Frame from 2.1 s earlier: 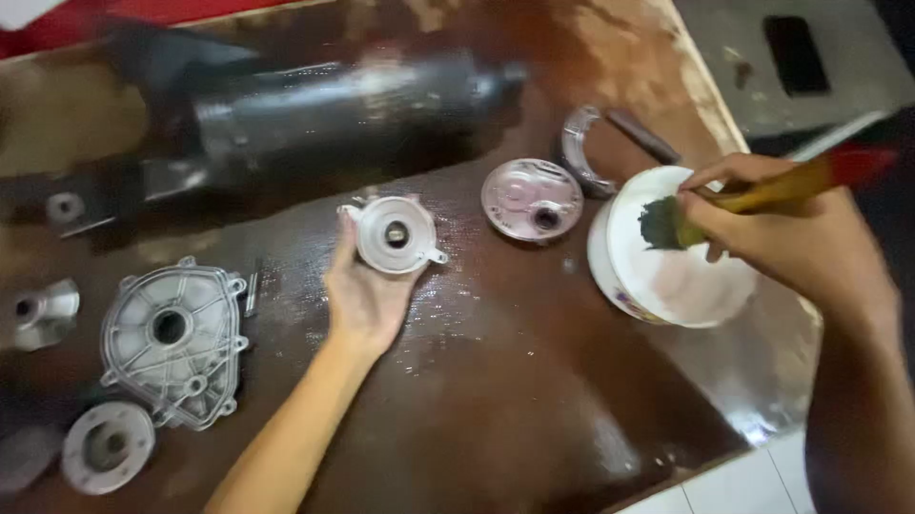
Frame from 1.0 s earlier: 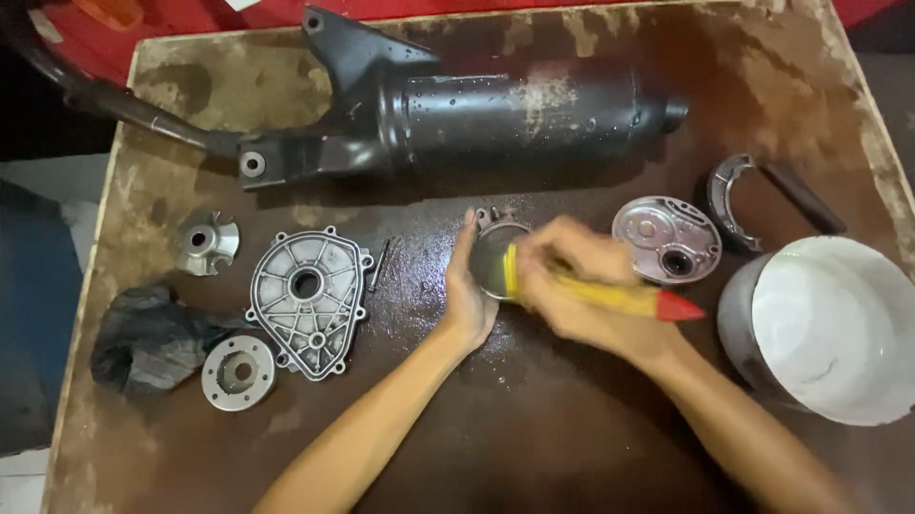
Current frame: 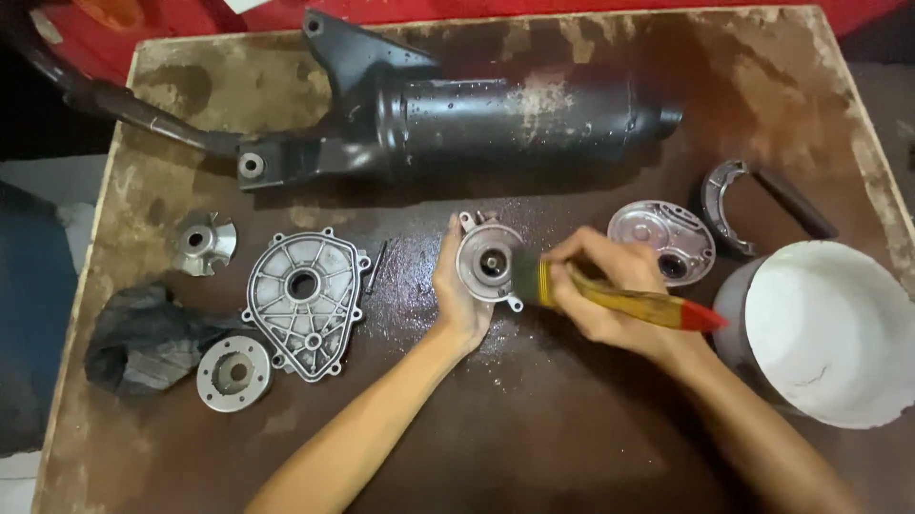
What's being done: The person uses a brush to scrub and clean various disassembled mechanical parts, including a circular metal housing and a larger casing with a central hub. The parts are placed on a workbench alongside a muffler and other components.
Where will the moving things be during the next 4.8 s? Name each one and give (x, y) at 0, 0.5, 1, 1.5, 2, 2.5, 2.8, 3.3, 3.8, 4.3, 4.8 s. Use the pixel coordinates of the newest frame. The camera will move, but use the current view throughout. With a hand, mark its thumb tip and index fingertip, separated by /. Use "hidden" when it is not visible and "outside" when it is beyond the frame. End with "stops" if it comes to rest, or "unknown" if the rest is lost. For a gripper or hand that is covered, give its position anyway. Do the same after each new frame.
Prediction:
round silver metal housing with mounting ears: (490, 261) (495, 263) (509, 269) (512, 270) (523, 272) (520, 276) (520, 274) (520, 276) (519, 272) stops
left hand: (447, 224)/(487, 219) (453, 226)/(493, 220) (476, 227)/(513, 229) (481, 231)/(516, 229) (494, 226)/(525, 225) (489, 230)/(521, 225) (488, 229)/(514, 220) (490, 228)/(522, 224) (487, 228)/(518, 227) stops
right hand: (557, 271)/(557, 260) (543, 280)/(549, 270) (543, 274)/(544, 264) (540, 281)/(543, 270) (563, 250)/(573, 235) (564, 250)/(570, 240) (559, 253)/(564, 240) (561, 247)/(566, 238) (552, 267)/(550, 255) (533, 297)/(531, 281) (536, 286)/(539, 277)

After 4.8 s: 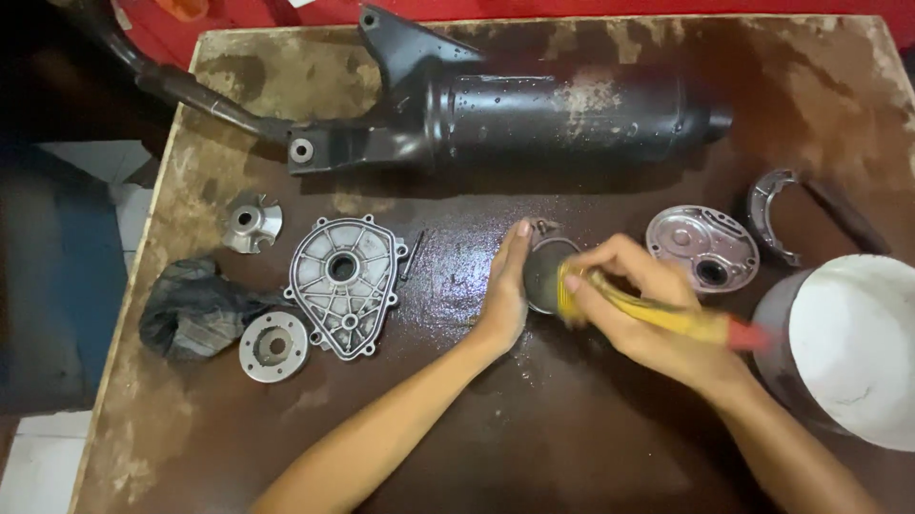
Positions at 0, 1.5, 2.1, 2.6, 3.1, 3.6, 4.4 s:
round silver metal housing with mounting ears: (550, 267) (530, 257) stops
left hand: (517, 226)/(552, 230) (487, 217)/(529, 218) stops
right hand: (571, 285)/(575, 277) (601, 279)/(605, 280) (614, 279)/(609, 276) (606, 281)/(604, 279) (605, 273)/(608, 275) (603, 279)/(607, 282) (606, 268)/(611, 267)

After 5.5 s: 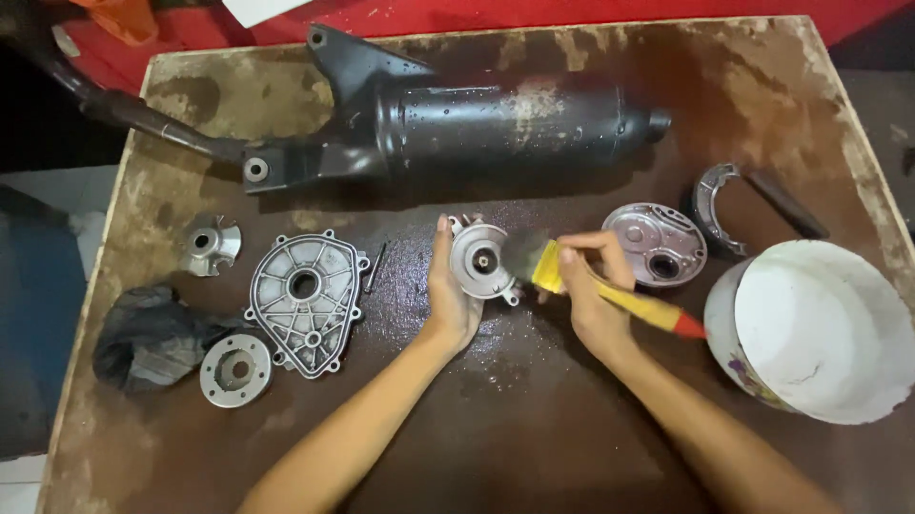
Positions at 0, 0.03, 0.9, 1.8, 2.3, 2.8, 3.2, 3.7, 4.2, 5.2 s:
yellow paintbrush with red tip: (603, 288) (598, 290) (579, 306) (571, 311) (579, 306) (585, 302) (575, 316) (592, 301) (598, 304) (597, 287)
left hand: (437, 226)/(479, 222) (436, 226)/(478, 222) (446, 221)/(485, 220) (447, 223)/(485, 224) (452, 225)/(485, 221) (451, 226)/(484, 224) (447, 225)/(482, 224) (442, 225)/(477, 222) (441, 222)/(480, 221) (474, 231)/(504, 218)
right hand: (563, 253)/(563, 248) (554, 265)/(557, 259) (540, 275)/(543, 265) (519, 286)/(532, 266) (534, 280)/(544, 270) (541, 276)/(547, 266) (528, 287)/(537, 275) (549, 266)/(556, 259) (550, 269)/(554, 263) (557, 247)/(563, 237)

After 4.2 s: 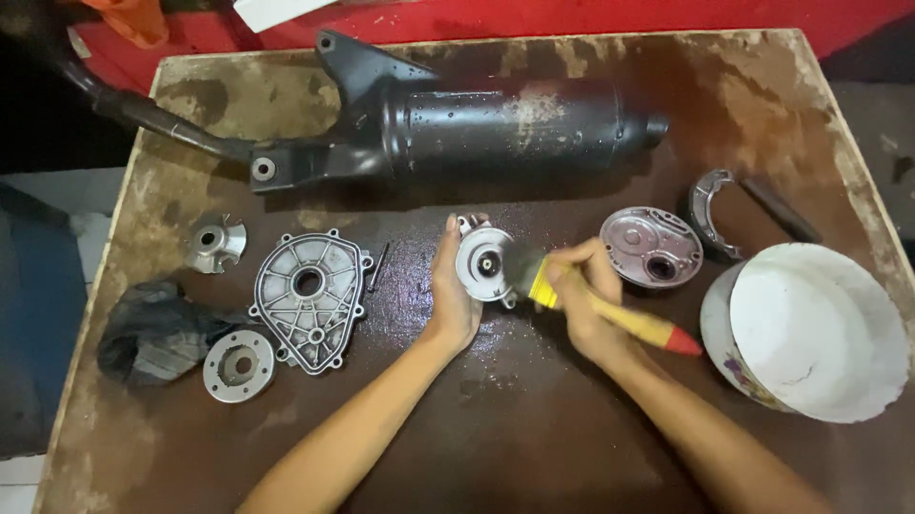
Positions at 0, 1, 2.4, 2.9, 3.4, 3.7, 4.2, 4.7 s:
round silver metal housing with mounting ears: (486, 263) (502, 261) (496, 245) (489, 261) (496, 259) (500, 259) (494, 264) (506, 267)
yellow paintbrush with red tip: (600, 307) (600, 290) (585, 315) (589, 316) (587, 308) (596, 296) (645, 341) (880, 306)
left hand: (448, 223)/(485, 223) (480, 232)/(509, 220) (480, 234)/(486, 229) (441, 229)/(498, 221) (446, 229)/(499, 222) (454, 229)/(497, 213) (436, 223)/(494, 228) (460, 224)/(504, 231)
right hand: (554, 271)/(557, 266) (561, 250)/(567, 240) (551, 278)/(560, 272) (552, 280)/(556, 273) (547, 279)/(547, 273) (550, 260)/(554, 253) (576, 334)/(569, 313) (821, 312)/(814, 303)

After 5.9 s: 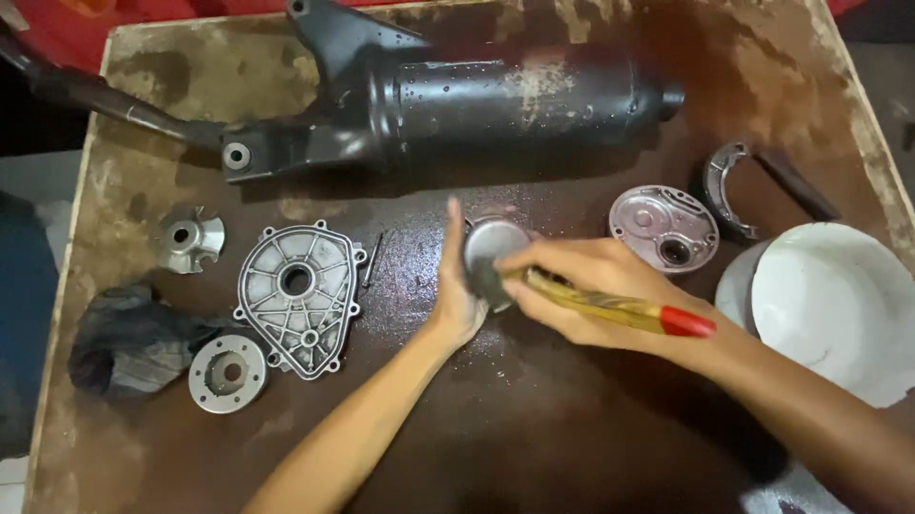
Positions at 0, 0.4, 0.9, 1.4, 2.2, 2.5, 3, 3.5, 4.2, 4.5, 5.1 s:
yellow paintbrush with red tip: (596, 300) (605, 264) (612, 285) (610, 278) (611, 281) (592, 297) (597, 290) (589, 301) (603, 304) stops
left hand: (442, 211)/(511, 213) (450, 213)/(520, 244) (438, 210)/(511, 215) (439, 208)/(512, 215) (439, 211)/(510, 221) (437, 211)/(510, 216) (444, 216)/(512, 220) (431, 215)/(507, 216) (435, 219)/(505, 213) stops
right hand: (520, 280)/(513, 251) (525, 259)/(518, 232) (534, 292)/(521, 264) (530, 295)/(513, 268) (532, 289)/(524, 264) (514, 299)/(511, 282) (517, 303)/(507, 278) (516, 309)/(505, 281) (532, 260)/(529, 241) (526, 281)/(522, 260) (524, 304)/(512, 276)

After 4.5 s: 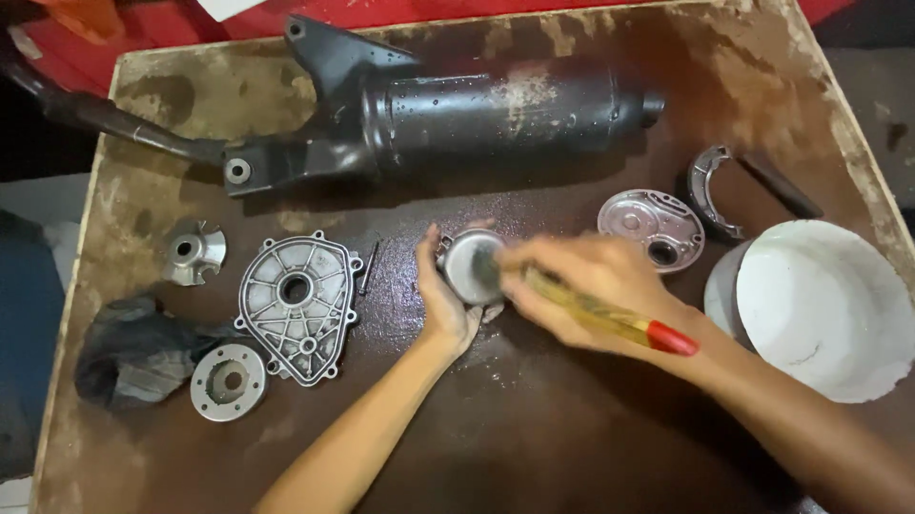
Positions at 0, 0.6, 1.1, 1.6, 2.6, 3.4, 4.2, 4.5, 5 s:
yellow paintbrush with red tip: (586, 304) (584, 306) (575, 309) (576, 303) (579, 291) (589, 288) (576, 291) (576, 293) (584, 282)
right hand: (511, 286)/(506, 265) (510, 308)/(497, 282) (501, 302)/(489, 276) (499, 283)/(493, 248) (507, 273)/(501, 248) (505, 282)/(502, 262) (501, 268)/(497, 247) (507, 262)/(506, 244) (517, 253)/(512, 232)

